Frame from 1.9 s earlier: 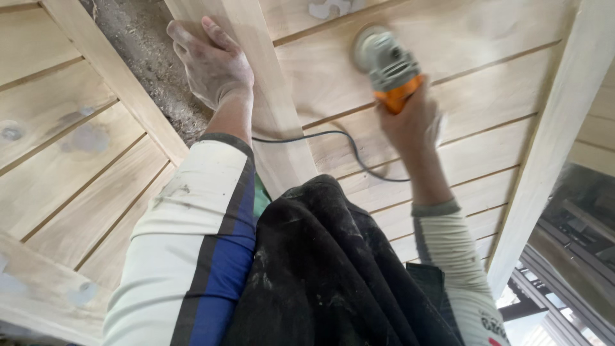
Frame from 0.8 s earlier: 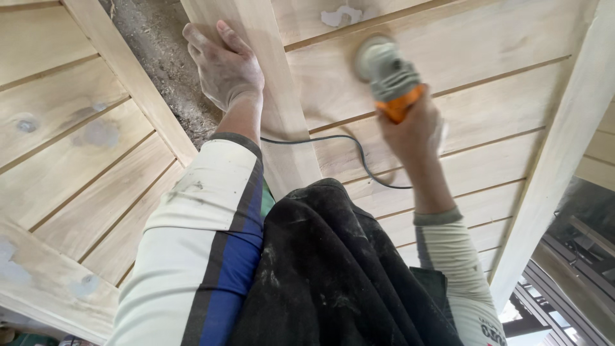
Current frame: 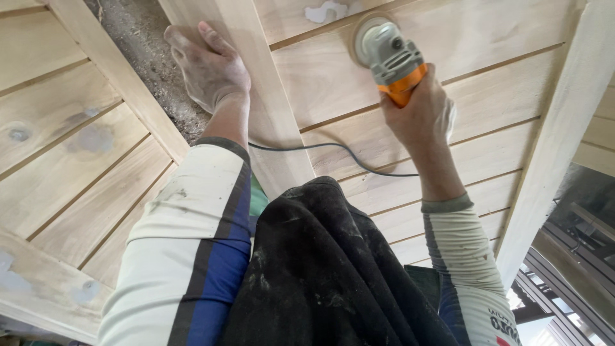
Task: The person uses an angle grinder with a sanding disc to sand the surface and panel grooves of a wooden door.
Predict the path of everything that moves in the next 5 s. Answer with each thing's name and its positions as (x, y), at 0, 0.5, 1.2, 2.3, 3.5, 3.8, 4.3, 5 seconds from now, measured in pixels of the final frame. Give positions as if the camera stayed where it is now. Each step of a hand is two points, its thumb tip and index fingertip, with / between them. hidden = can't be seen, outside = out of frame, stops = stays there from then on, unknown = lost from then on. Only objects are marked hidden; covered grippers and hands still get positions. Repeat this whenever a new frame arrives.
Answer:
orange and gray angle grinder: (400, 77) (481, 64) (535, 60) (481, 94) (450, 104) (353, 133) (440, 94) (491, 35)
left hand: (200, 23)/(172, 28) (207, 25)/(182, 28) (210, 25)/(175, 25) (210, 39)/(181, 44) (208, 33)/(185, 39) (207, 31)/(182, 36) (198, 31)/(175, 39) (201, 50)/(176, 58)
right hand: (383, 95)/(415, 76) (456, 75)/(492, 57) (506, 70)/(549, 62) (456, 100)/(492, 93) (425, 116)/(461, 102) (349, 153)/(370, 134) (413, 105)/(450, 91) (460, 50)/(501, 32)

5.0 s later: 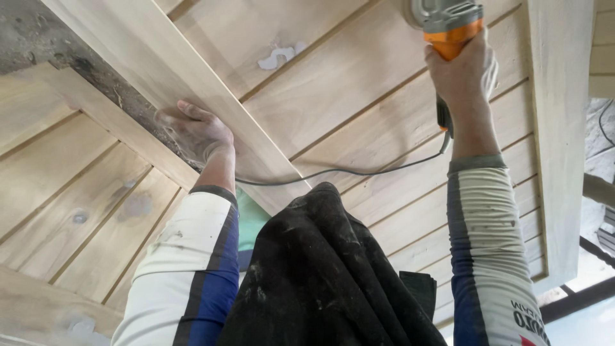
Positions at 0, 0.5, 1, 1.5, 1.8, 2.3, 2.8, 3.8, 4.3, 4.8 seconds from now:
orange and gray angle grinder: (454, 34) (336, 76) (334, 45) (339, 31) (289, 76) (390, 110) (290, 111) (274, 127) (333, 130) (303, 141)
left hand: (179, 102)/(160, 112) (169, 90)/(153, 102) (162, 96)/(146, 107) (161, 96)/(146, 109) (162, 99)/(145, 111) (126, 57)/(102, 69) (183, 105)/(166, 119) (190, 113)/(169, 127) (191, 115)/(168, 128) (190, 119)/(171, 131)
right hand: (427, 52)/(464, 28) (327, 95)/(350, 65) (328, 69)/(351, 33) (329, 59)/(356, 16) (291, 99)/(307, 58) (369, 123)/(389, 107) (275, 134)/(303, 114) (267, 148)/(290, 124) (316, 148)/(341, 132) (300, 162)/(319, 137)

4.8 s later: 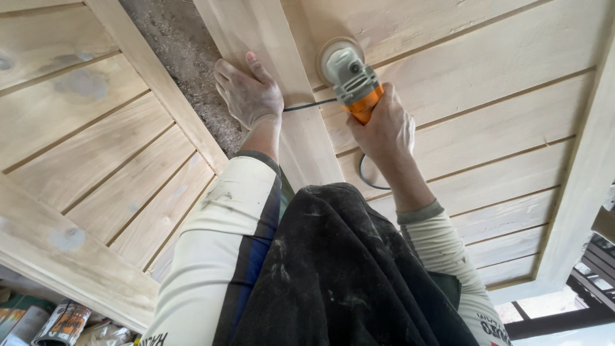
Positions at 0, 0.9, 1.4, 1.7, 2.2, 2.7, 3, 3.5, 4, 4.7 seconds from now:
orange and gray angle grinder: (361, 96) (369, 93) (388, 90) (453, 67) (550, 57) (589, 41) (437, 75) (390, 83) (493, 54) (563, 31)
right hand: (353, 119)/(379, 94) (359, 116)/(387, 90) (379, 114)/(405, 88) (432, 88)/(467, 65) (521, 75)/(569, 54) (557, 54)/(606, 36) (417, 97)/(453, 71) (385, 107)/(414, 77) (469, 76)/(512, 51) (523, 47)/(568, 25)

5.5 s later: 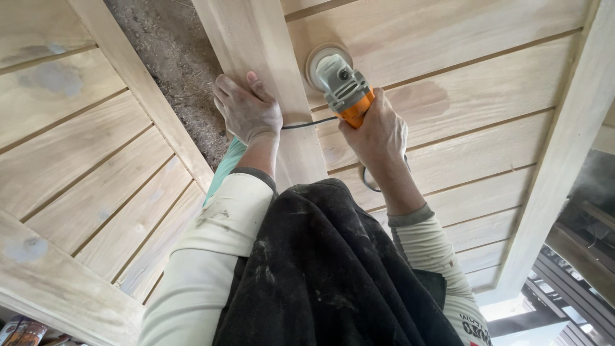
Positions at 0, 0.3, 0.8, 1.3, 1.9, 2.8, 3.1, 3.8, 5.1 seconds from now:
orange and gray angle grinder: (352, 101) (379, 94) (450, 80) (568, 49) (436, 72) (544, 40) (580, 20) (349, 72) (560, 40)
right hand: (344, 122)/(370, 97) (366, 114)/(396, 92) (427, 96)/(467, 75) (536, 64)/(586, 61) (414, 92)/(451, 71) (511, 53)/(561, 33) (535, 41)/(581, 34) (339, 95)/(370, 71) (529, 47)/(579, 35)

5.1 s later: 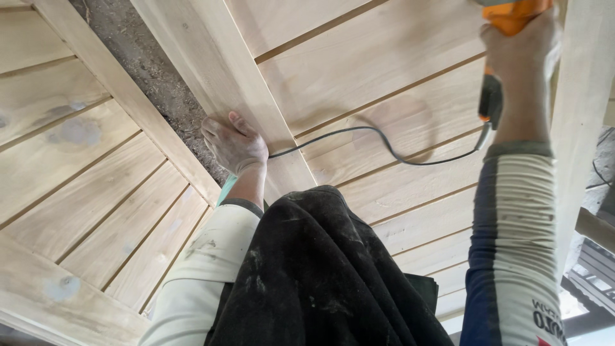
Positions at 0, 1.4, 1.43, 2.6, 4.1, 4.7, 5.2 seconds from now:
orange and gray angle grinder: (514, 15) (380, 118) (378, 121) (317, 119) (318, 189) (307, 176) (322, 177)
left hand: (232, 107)/(216, 118) (233, 105)/(217, 117) (233, 106)/(217, 117) (254, 177)/(231, 160) (187, 106)/(172, 122) stops
right hand: (486, 29)/(532, 5) (379, 137)/(405, 113) (376, 139)/(402, 115) (312, 143)/(335, 120) (312, 207)/(334, 182) (302, 198)/(324, 176) (315, 200)/(339, 178)

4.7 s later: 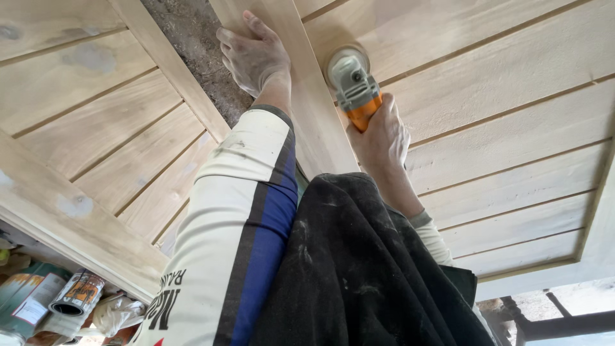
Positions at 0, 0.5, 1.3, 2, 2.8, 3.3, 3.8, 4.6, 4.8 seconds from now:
orange and gray angle grinder: (361, 104) (376, 106) (374, 64) (387, 50) (453, 16) outside outside (426, 64) (466, 51)
left hand: (246, 13)/(227, 33) (243, 10)/(225, 30) (236, 11)/(222, 33) (243, 5)/(224, 27) (231, 9)/(220, 30) (243, 14)/(225, 33) (248, 17)/(228, 35) (245, 15)/(226, 35) (243, 15)/(228, 36)
right hand: (352, 126)/(379, 105) (365, 130)/(394, 108) (373, 90)/(398, 56) (375, 75)/(407, 42) (430, 42)/(475, 11) (542, 15)/outside (579, 14)/outside (415, 87)/(450, 58) (445, 74)/(491, 45)

